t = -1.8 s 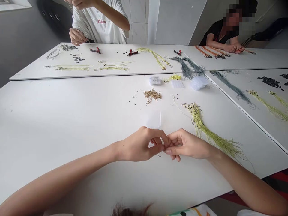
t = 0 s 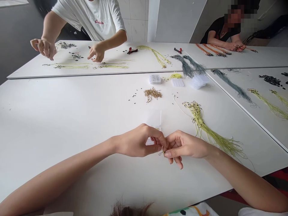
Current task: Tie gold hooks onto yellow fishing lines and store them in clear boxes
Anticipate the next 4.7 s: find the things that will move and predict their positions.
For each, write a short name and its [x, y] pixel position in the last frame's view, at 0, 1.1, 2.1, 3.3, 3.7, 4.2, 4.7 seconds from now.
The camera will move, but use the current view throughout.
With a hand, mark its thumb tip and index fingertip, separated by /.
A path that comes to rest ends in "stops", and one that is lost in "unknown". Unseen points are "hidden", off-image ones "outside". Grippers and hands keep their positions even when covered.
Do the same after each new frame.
coiled yellow fishing line with gold hooks: [162, 152] [167, 137] [166, 140] [167, 134] [167, 132] [166, 127] [166, 130]
left hand: [161, 149]/[168, 152] [164, 134]/[167, 137] [165, 137]/[165, 142] [163, 133]/[168, 134] [165, 132]/[169, 132] [165, 129]/[171, 128] [165, 130]/[170, 127]
right hand: [167, 158]/[167, 156] [167, 137]/[169, 140] [166, 145]/[166, 147] [168, 135]/[170, 138] [168, 134]/[169, 139] [166, 132]/[167, 137] [165, 132]/[161, 129]

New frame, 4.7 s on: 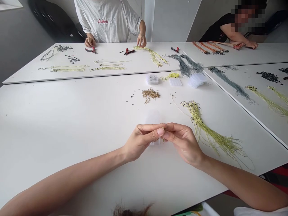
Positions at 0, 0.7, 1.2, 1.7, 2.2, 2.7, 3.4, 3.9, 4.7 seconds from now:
coiled yellow fishing line with gold hooks: [164, 132] [164, 131] [163, 132] [162, 135] [161, 137] [160, 137] [160, 135] [168, 126] [166, 126]
left hand: [163, 132]/[168, 128] [162, 128]/[165, 131] [161, 126]/[163, 134] [162, 128]/[160, 134] [162, 129]/[160, 139] [160, 128]/[159, 137] [160, 125]/[160, 135] [165, 129]/[172, 133] [164, 130]/[166, 140]
right hand: [163, 133]/[159, 131] [164, 132]/[163, 135] [163, 134]/[163, 137] [162, 136]/[162, 140] [161, 137]/[159, 139] [162, 138]/[161, 141] [161, 138]/[161, 142] [168, 127]/[167, 128] [168, 128]/[162, 129]

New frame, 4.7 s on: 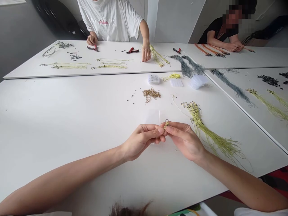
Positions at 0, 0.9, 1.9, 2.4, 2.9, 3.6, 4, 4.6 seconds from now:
coiled yellow fishing line with gold hooks: [166, 125] [168, 125] [162, 137] [167, 127] [166, 128] [162, 132] [162, 132] [168, 126]
left hand: [164, 129]/[166, 139] [164, 130]/[169, 136] [161, 132]/[165, 133] [160, 124]/[161, 131] [165, 135]/[169, 140] [156, 127]/[165, 119] [156, 126]/[161, 126] [158, 131]/[164, 122]
right hand: [168, 128]/[162, 128] [170, 125]/[168, 126] [163, 136]/[161, 136] [167, 128]/[165, 129] [167, 127]/[166, 129] [163, 134]/[165, 138] [163, 133]/[164, 138] [169, 127]/[168, 128]

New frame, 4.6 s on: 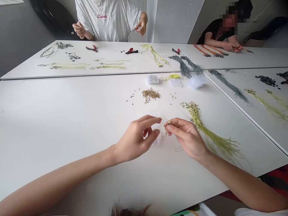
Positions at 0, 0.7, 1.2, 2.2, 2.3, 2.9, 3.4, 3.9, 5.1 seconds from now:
coiled yellow fishing line with gold hooks: [168, 127] [167, 129] [167, 127] [165, 128] [165, 127] [167, 127] [172, 121] [163, 130] [163, 131]
left hand: [158, 132]/[164, 123] [166, 137]/[167, 142] [166, 134]/[170, 140] [165, 133]/[167, 143] [165, 134]/[167, 143] [165, 134]/[169, 139] [163, 131]/[162, 138] [158, 132]/[163, 131] [158, 128]/[161, 132]
right hand: [169, 127]/[167, 129] [168, 129]/[168, 131] [167, 129]/[167, 132] [166, 130]/[164, 132] [166, 130]/[166, 134] [168, 128]/[166, 131] [173, 123]/[173, 125] [164, 133]/[164, 136] [164, 133]/[164, 137]

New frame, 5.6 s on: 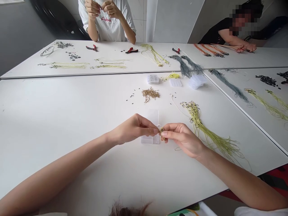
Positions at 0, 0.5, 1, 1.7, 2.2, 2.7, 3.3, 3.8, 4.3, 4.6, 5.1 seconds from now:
coiled yellow fishing line with gold hooks: [161, 132] [162, 131] [162, 130] [162, 130] [162, 128] [162, 126] [164, 123] [165, 124] [165, 124] stops
left hand: [159, 132]/[162, 136] [161, 129]/[162, 136] [161, 128]/[162, 135] [161, 128]/[163, 133] [161, 128]/[165, 133] [160, 127]/[165, 133] [162, 131]/[168, 124] [162, 127]/[166, 135] [165, 131]/[167, 140] [162, 126]/[166, 139] [165, 130]/[164, 141]
right hand: [163, 134]/[162, 137] [163, 133]/[162, 136] [163, 133]/[160, 136] [164, 131]/[162, 135] [162, 130]/[159, 132] [161, 129]/[158, 129] [164, 125]/[162, 127] [166, 126]/[166, 131] stops

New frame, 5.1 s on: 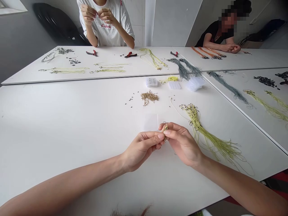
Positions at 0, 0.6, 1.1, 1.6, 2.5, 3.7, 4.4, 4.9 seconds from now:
coiled yellow fishing line with gold hooks: [166, 131] [164, 130] [162, 130] [161, 130] [161, 131] [159, 140] [158, 143] [161, 142]
left hand: [164, 135]/[163, 147] [163, 135]/[160, 148] [161, 134]/[155, 148] [161, 135]/[159, 148] [161, 136]/[158, 149] [158, 145]/[169, 142] [157, 143]/[161, 148] [155, 138]/[160, 145]
right hand: [166, 132]/[165, 135] [165, 132]/[166, 136] [163, 133]/[161, 135] [162, 131]/[161, 136] [161, 135]/[161, 139] [161, 144]/[158, 147] [159, 145]/[157, 147] [162, 135]/[158, 150]

